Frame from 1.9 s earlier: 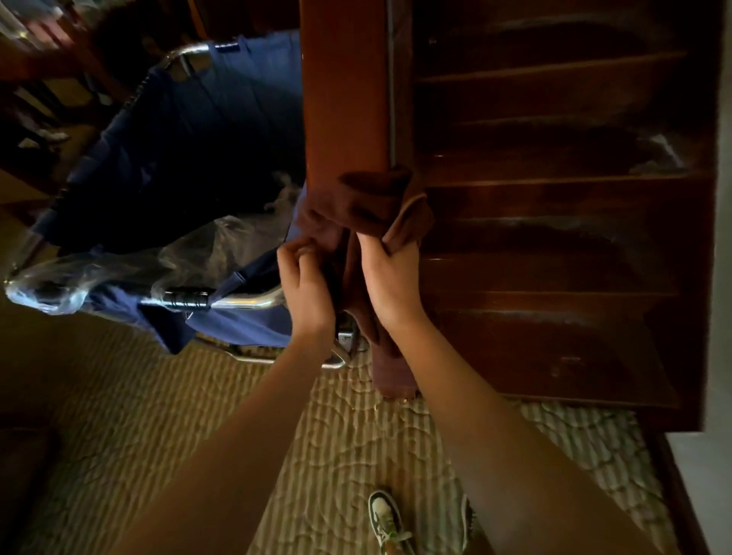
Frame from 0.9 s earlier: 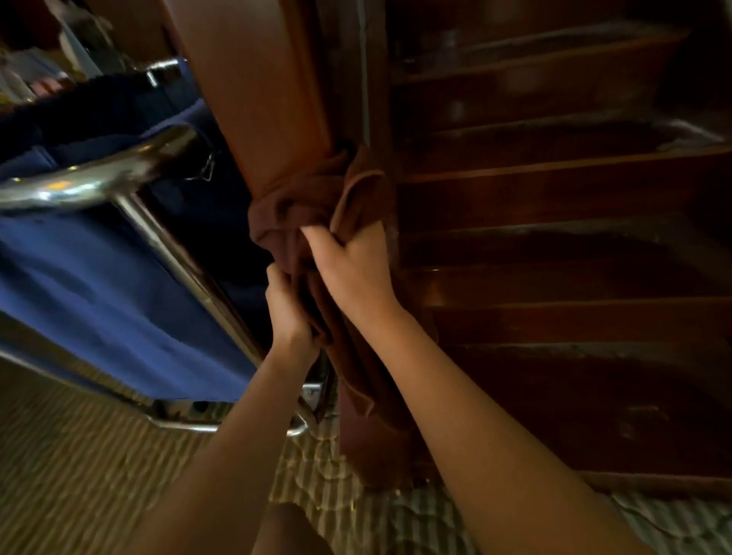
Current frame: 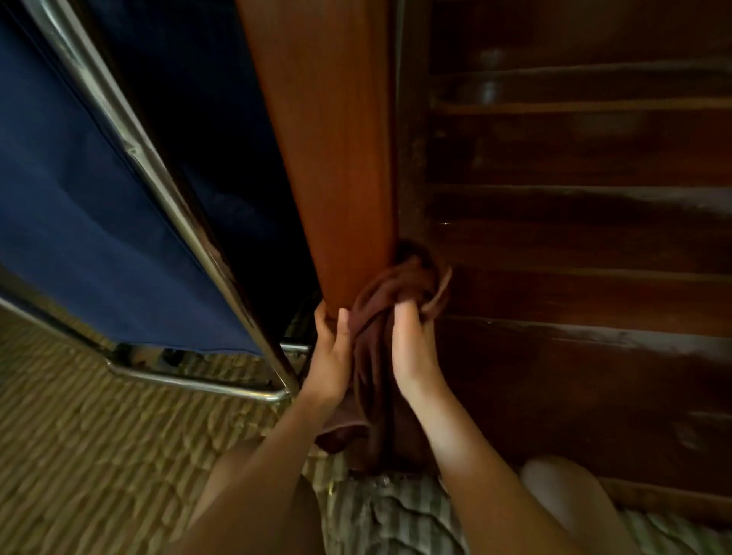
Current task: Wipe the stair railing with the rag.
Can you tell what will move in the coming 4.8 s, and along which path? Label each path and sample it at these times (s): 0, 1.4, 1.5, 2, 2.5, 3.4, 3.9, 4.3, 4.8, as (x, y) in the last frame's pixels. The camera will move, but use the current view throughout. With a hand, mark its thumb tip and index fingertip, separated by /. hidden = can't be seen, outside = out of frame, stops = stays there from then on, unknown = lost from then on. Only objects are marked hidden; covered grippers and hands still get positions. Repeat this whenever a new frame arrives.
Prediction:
brown rag: (377, 326) (312, 260) (330, 254) (339, 339) (347, 371) (362, 369) (341, 340) (317, 280) outside
left hand: (347, 307)/(339, 286) (272, 182)/(312, 195) (307, 190)/(322, 189) (349, 335)/(340, 329) (367, 378)/(359, 362) (343, 345)/(339, 319) (317, 305)/(310, 289) (290, 171)/(327, 175) outside
right hand: (391, 290)/(388, 263) (347, 267)/(375, 263) (364, 277)/(397, 262) (405, 356)/(407, 343) (408, 372)/(409, 369) (412, 335)/(409, 318) (416, 319)/(404, 326) (466, 81)/(425, 83) outside

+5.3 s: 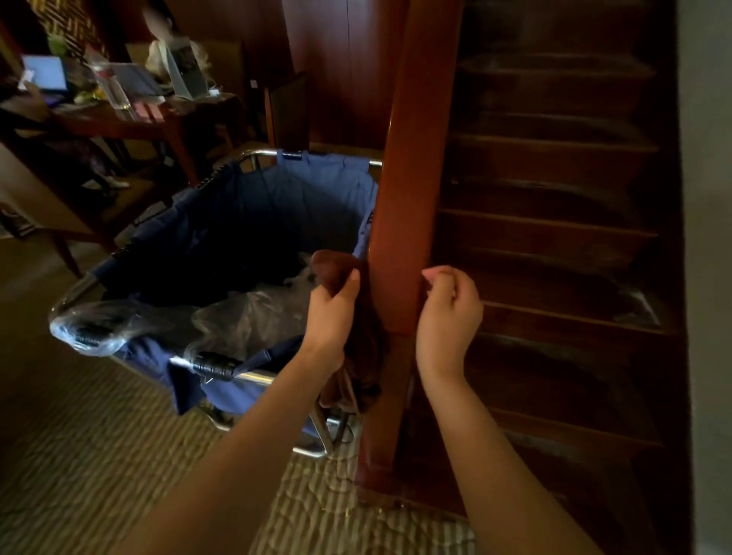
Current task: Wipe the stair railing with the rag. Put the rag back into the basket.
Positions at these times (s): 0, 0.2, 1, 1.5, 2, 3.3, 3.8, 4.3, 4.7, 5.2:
brown rag: (357, 326) (342, 330) (259, 298) (226, 342) (245, 327) (238, 419) (244, 386) (258, 425) (285, 429) (247, 425)
left hand: (357, 272)/(367, 273) (328, 266)/(335, 264) (232, 266)/(241, 231) (225, 243)/(233, 175) (199, 241)/(255, 283) (178, 288)/(181, 243) (138, 285)/(165, 269) (165, 332)/(203, 298) (201, 304)/(214, 297) (212, 307)/(206, 322)
right hand: (445, 275)/(426, 270) (367, 287)/(356, 281) (298, 241)/(281, 258) (256, 317)/(286, 291) (255, 274)/(262, 263) (313, 360)/(322, 343) (355, 321)/(365, 309) (405, 350)/(421, 333) (431, 394)/(447, 369) (345, 361)/(338, 368)

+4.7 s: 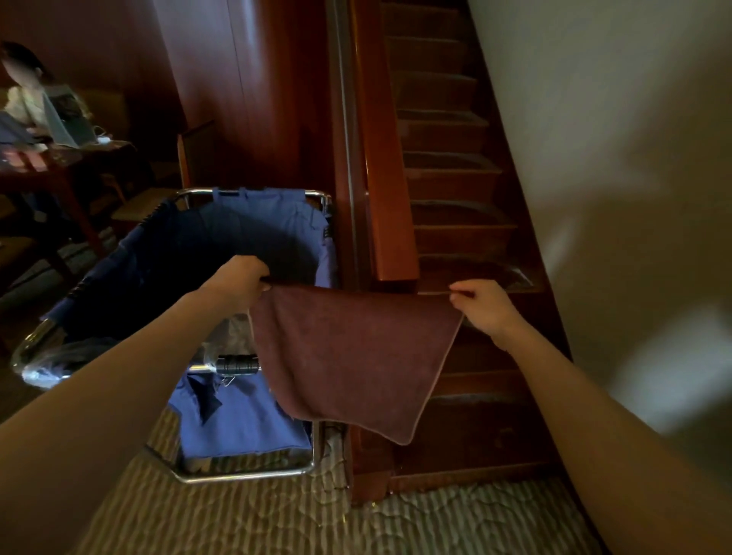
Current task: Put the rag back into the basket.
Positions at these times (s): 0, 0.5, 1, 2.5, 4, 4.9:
brown rag: (355, 355) (336, 349) (307, 378) (342, 284) (266, 315) (249, 272)
clear plastic bag: (229, 339) (229, 339) (229, 339) (229, 339) hidden (190, 311)
left hand: (267, 282)/(269, 279) (285, 277)/(288, 285) (311, 316)/(313, 316) (275, 154)/(321, 199) (234, 284)/(225, 286) (192, 262)/(192, 261)
right hand: (450, 295)/(451, 285) (400, 284)/(395, 290) (334, 320)/(308, 306) (423, 184)/(386, 197) (293, 267)/(299, 258) (258, 253)/(251, 258)

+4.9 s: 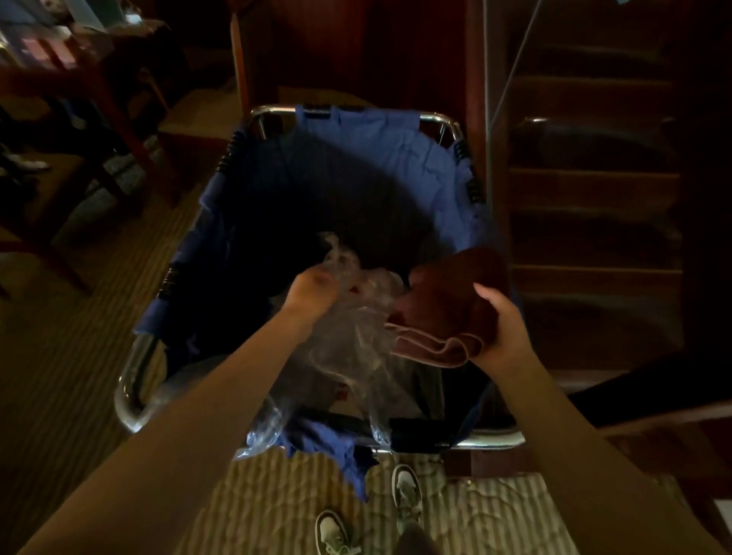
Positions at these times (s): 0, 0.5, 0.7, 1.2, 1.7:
brown rag: (446, 309) (424, 319) (404, 333) (370, 378) hidden
clear plastic bag: (341, 349) (353, 360) (347, 357) (352, 345) (358, 363)
left hand: (345, 278)/(349, 281) (339, 353)/(338, 350) (340, 317)/(347, 316) (356, 305)/(364, 315) (356, 342)/(359, 344)
right hand: (469, 284)/(441, 279) (433, 313)/(421, 310) (410, 332)/(402, 326) (360, 378)/(369, 384) (405, 371)/(407, 372)

